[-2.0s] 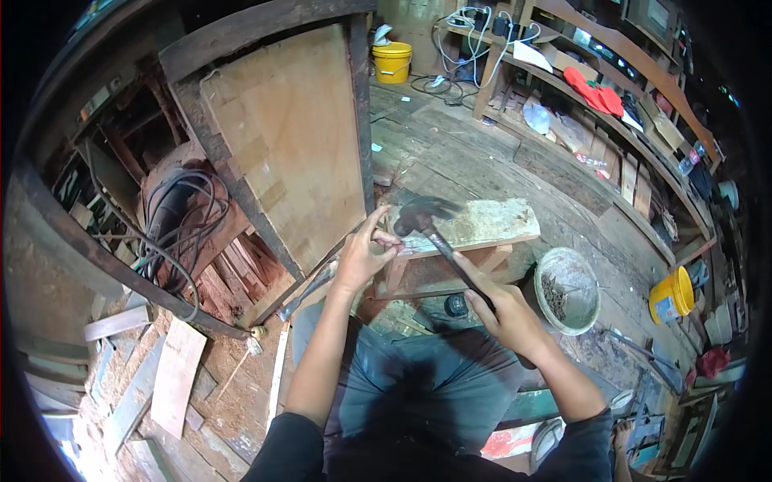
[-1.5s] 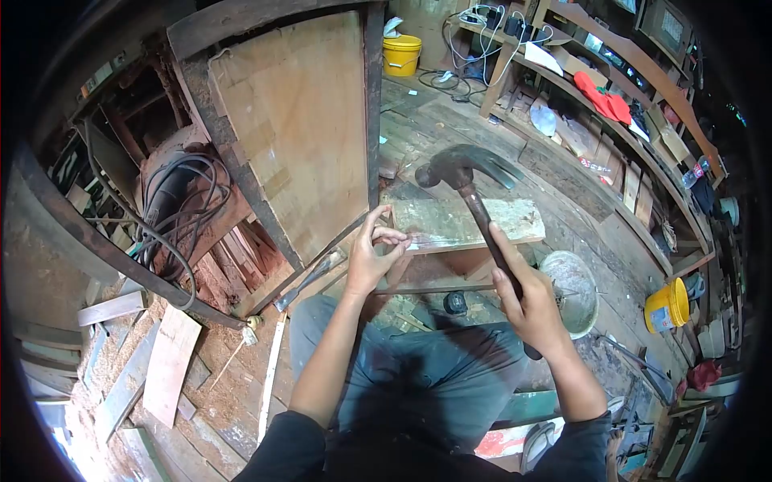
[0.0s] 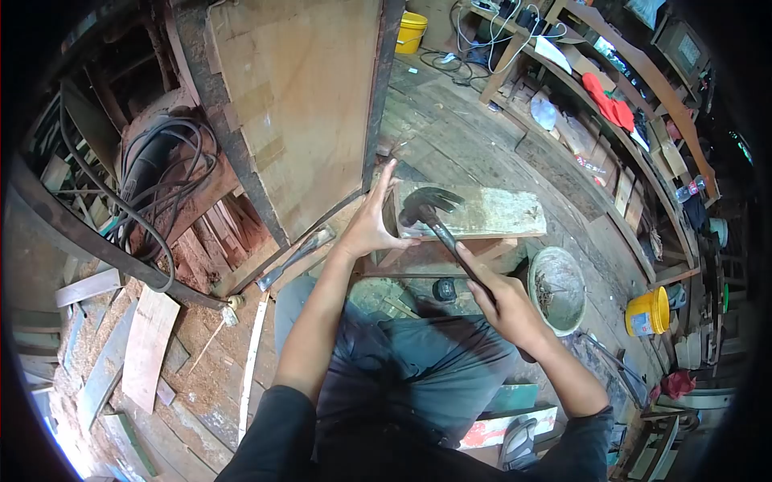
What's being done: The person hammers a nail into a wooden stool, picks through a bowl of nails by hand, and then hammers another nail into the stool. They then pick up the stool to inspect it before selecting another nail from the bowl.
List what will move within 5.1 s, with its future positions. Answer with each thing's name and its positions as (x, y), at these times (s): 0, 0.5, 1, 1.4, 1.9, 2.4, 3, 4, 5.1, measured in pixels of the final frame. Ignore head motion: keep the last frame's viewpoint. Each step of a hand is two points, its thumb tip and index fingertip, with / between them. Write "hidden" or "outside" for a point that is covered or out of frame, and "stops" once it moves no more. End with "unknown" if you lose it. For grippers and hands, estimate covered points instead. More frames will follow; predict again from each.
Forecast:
claw hammer with dark handle: (451, 245) (455, 239) (458, 237) (467, 242) (452, 247) (483, 210) (483, 184) (489, 199) (461, 253)
right hand: (476, 283)/(469, 238) (477, 288)/(467, 240) (480, 288)/(475, 242) (487, 285)/(481, 239) (475, 292)/(467, 244) (505, 258)/(491, 209) (514, 243)/(497, 191) (495, 258)/(495, 209) (475, 288)/(479, 247)

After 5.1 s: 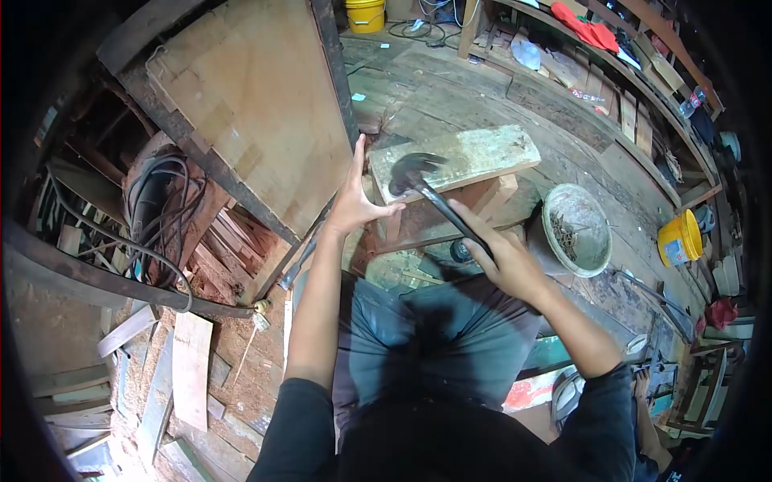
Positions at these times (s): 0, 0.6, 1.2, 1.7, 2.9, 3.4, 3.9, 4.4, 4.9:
claw hammer with dark handle: (443, 206) (479, 308) (473, 291) (476, 213) (463, 136) (463, 135) (485, 124) (478, 274) (448, 303)
right hand: (468, 240)/(459, 195) (476, 320)/(481, 301) (477, 316)/(480, 290) (479, 253)/(480, 219) (478, 196)/(469, 135) (480, 197)/(469, 137) (489, 199)/(486, 139) (466, 301)/(464, 303) (451, 323)/(450, 326)

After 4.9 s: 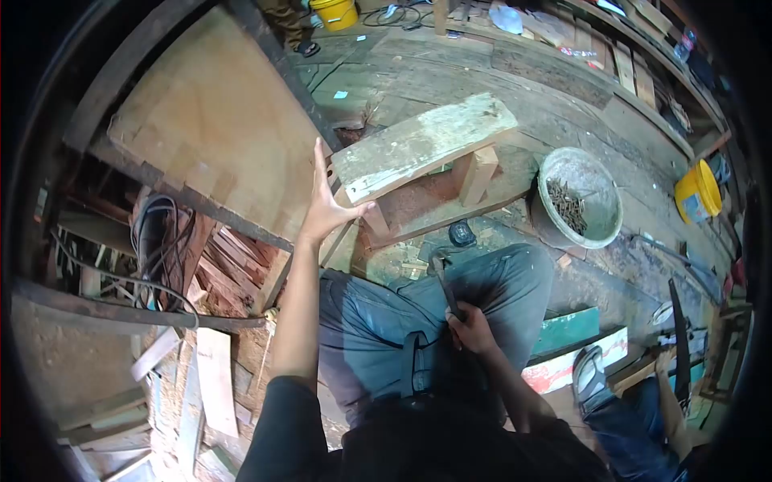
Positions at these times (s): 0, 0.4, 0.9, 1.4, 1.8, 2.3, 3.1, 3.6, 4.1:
claw hammer with dark handle: (448, 292) (448, 293) (446, 294) (430, 292) (417, 291) stops
left hand: (377, 207)/(315, 137) (377, 205)/(314, 135) (374, 204)/(318, 134) (366, 210)/(306, 143) (363, 213)/(312, 140) (364, 211)/(317, 138) (378, 213)/(323, 146) (368, 200)/(323, 133) (364, 195)/(320, 126)
right hand: (448, 314)/(448, 316) (448, 314)/(448, 316) (447, 313)/(446, 311) (386, 245)/(393, 211) (358, 213)/(369, 218) (359, 215)/(371, 219) (374, 223)/(390, 187) (537, 203)/(544, 189) (612, 258)/(618, 250)

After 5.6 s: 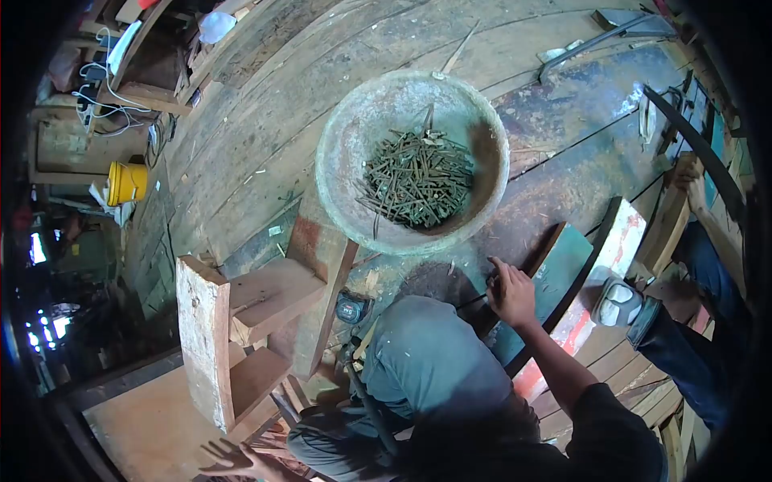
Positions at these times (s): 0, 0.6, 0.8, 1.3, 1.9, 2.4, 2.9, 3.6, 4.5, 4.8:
grey bowl of nails: (413, 163) (413, 163) (413, 163) (403, 183) (390, 187) (385, 205) (379, 206) (381, 202) (387, 206) (388, 209)
left hand: (233, 441)/(200, 466) (337, 163)/(304, 126) (351, 159)/(338, 115) (338, 204)/(331, 153) (319, 213)/(285, 182) (329, 238)/(287, 217) (326, 237)/(282, 217) (330, 227)/(284, 207) (339, 241)/(291, 221) (342, 242)/(293, 222)
right hand: (492, 284)/(493, 258) (490, 289)/(491, 258) (492, 289)/(491, 257) (492, 285)/(488, 260) (493, 283)/(490, 255) (490, 280)/(492, 254) (357, 251)/(350, 249) (364, 149)/(363, 148) (395, 148)/(390, 147) (387, 177)/(395, 182)

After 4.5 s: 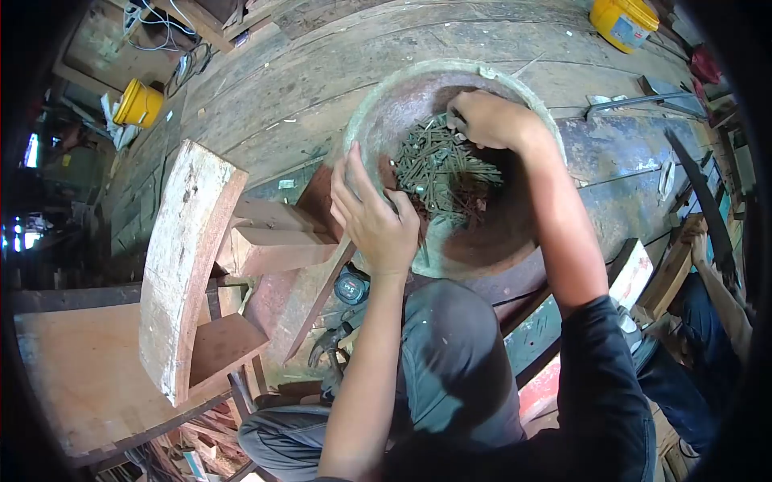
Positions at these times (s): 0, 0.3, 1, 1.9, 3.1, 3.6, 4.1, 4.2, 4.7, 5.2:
left hand: (387, 191)/(349, 144) (391, 191)/(351, 145) (384, 194)/(345, 151) (383, 195)/(345, 151) (380, 194)/(344, 151) (374, 196)/(336, 154) (376, 197)/(339, 155) (375, 196)/(338, 154) (389, 188)/(348, 145) (380, 189)/(341, 146)
right hand: (465, 120)/(458, 120) (457, 140)/(463, 149) (468, 228)/(465, 217) (452, 213)/(466, 203) (539, 181)/(555, 156) (429, 118)/(429, 119) (437, 108)/(436, 109) (440, 118)/(438, 118) (445, 126)/(441, 115) (420, 117)/(408, 97)

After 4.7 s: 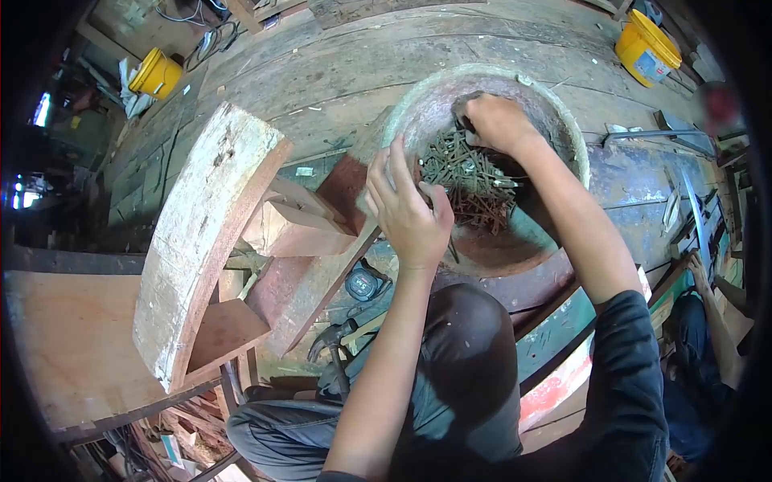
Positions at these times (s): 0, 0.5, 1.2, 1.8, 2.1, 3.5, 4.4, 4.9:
grey bowl of nails: (485, 170) (482, 170) (492, 162) (488, 171) (489, 173) (523, 188) (519, 187) (516, 186)
left hand: (427, 186)/(395, 136) (416, 185)/(387, 136) (429, 169)/(402, 117) (417, 189)/(392, 140) (420, 193)/(393, 143) (451, 190)/(443, 135) unknown
right hand: (480, 134)/(476, 122) (465, 120)/(455, 100) (475, 119)/(467, 116) (496, 136)/(481, 135) (491, 139)/(467, 133) (516, 160)/(512, 162) (493, 185)/(489, 172) (495, 182)/(491, 164)

